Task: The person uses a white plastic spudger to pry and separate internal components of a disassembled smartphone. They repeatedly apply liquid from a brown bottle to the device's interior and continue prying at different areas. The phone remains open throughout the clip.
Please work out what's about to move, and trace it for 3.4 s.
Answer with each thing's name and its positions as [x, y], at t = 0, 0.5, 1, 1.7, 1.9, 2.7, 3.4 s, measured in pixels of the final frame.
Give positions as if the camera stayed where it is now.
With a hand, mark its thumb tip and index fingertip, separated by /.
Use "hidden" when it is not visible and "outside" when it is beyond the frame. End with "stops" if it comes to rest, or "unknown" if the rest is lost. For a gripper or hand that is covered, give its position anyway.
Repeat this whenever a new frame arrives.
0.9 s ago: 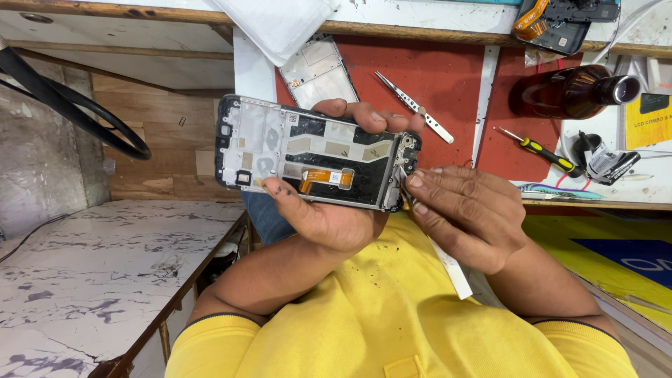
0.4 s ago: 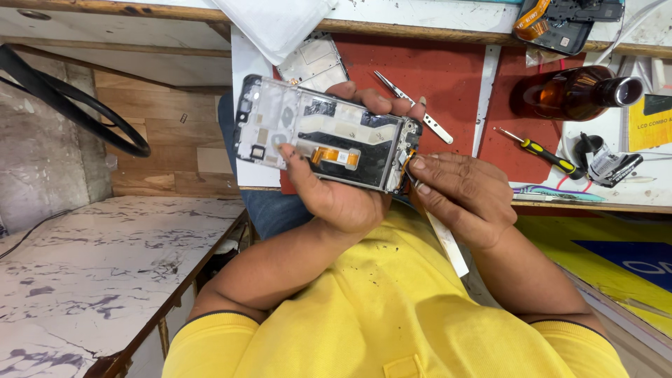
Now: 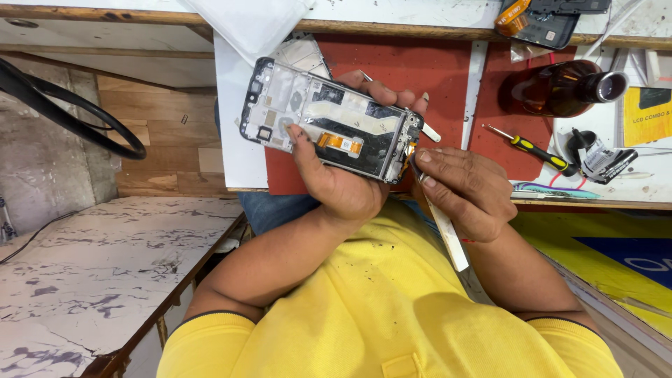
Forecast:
disassembled smartphone frame with orange flex cable: [331, 122] [372, 113] [376, 117] [396, 134] [398, 138] [404, 137] [188, 190]
white plastic spudger: [441, 220] [477, 221] [584, 261] [477, 238] [476, 245] [461, 238] [397, 151]
left hand: [288, 127]/[360, 94] [339, 111]/[403, 88] [352, 100]/[419, 97] [386, 121]/[440, 123] [391, 124]/[442, 126] [400, 127]/[445, 131] [155, 204]/[236, 177]
right hand: [412, 179]/[429, 175] [446, 172]/[464, 176] [516, 198]/[508, 183] [442, 197]/[435, 186] [441, 201]/[433, 194] [439, 205]/[436, 198] [406, 154]/[400, 145]

